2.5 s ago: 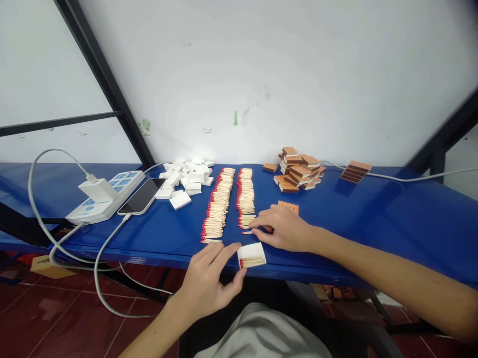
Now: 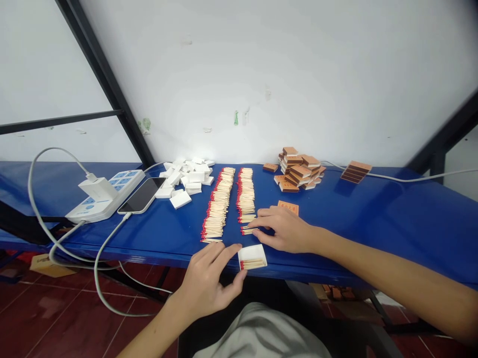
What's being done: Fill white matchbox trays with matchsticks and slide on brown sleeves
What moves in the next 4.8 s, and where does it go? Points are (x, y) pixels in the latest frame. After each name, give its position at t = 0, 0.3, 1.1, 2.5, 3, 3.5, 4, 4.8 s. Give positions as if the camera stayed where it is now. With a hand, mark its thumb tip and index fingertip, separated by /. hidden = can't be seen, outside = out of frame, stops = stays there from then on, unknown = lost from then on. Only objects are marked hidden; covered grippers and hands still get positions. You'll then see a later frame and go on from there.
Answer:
right hand: (255, 232)/(249, 233) (255, 230)/(253, 235) (254, 229)/(248, 229) (254, 227)/(244, 222) (255, 228)/(248, 228) (254, 227)/(247, 225) (254, 229)/(252, 232) (254, 228)/(243, 220)

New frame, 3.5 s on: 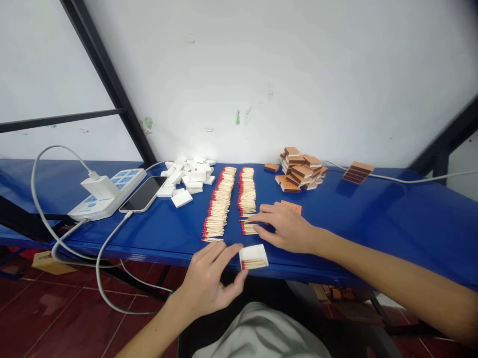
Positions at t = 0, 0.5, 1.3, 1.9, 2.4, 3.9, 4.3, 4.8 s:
small bunch of red-tipped matchsticks: (249, 229) (250, 229) (250, 230) (250, 230) (250, 230) (254, 233) (254, 231) (251, 252)
right hand: (256, 227)/(248, 225) (255, 229)/(253, 231) (255, 227)/(244, 220) (250, 235)/(248, 231) (251, 234)/(248, 235) (255, 235)/(255, 238) (253, 233)/(255, 237) (253, 256)/(251, 257)

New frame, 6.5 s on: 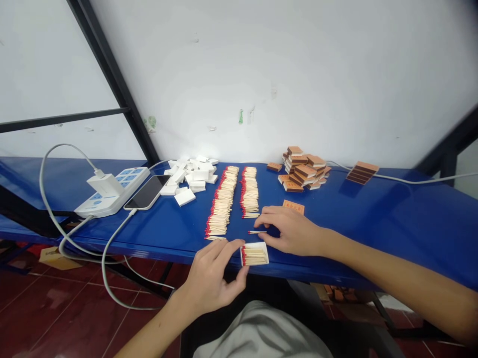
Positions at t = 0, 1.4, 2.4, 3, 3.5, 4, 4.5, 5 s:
right hand: (261, 232)/(258, 230) (261, 225)/(253, 219) (260, 225)/(250, 216) (259, 226)/(250, 217) (257, 226)/(249, 213) (254, 224)/(250, 214) (254, 228)/(251, 218) (256, 225)/(252, 218)

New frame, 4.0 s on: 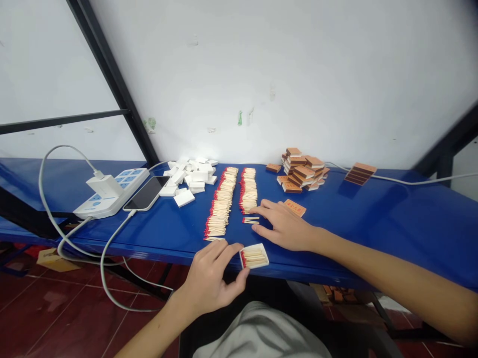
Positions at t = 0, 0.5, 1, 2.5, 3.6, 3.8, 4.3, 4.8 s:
right hand: (253, 225)/(249, 215) (253, 229)/(250, 219) (255, 226)/(251, 219) (252, 213)/(253, 217) (257, 215)/(260, 221) (256, 216)/(259, 222) (256, 213)/(249, 215) (255, 214)/(247, 215)

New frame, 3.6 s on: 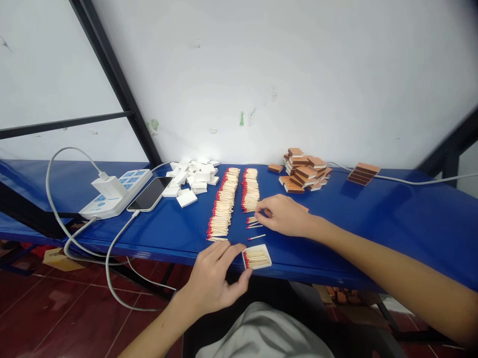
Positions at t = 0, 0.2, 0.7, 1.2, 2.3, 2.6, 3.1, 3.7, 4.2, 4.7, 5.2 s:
right hand: (259, 216)/(262, 221) (258, 217)/(261, 223) (258, 214)/(251, 215) (258, 214)/(249, 215) (262, 214)/(256, 220) (263, 214)/(258, 219) (268, 213)/(257, 211) (271, 219)/(261, 219) (267, 223)/(254, 221) stops

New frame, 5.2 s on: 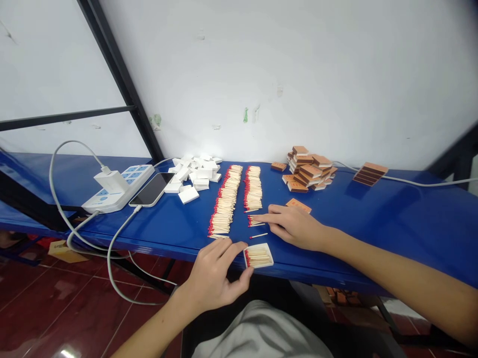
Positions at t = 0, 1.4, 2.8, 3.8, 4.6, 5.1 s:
right hand: (270, 223)/(253, 221) (269, 227)/(255, 229) (258, 223)/(255, 226) (260, 224)/(259, 226) (260, 224)/(257, 228) (261, 227)/(257, 231)

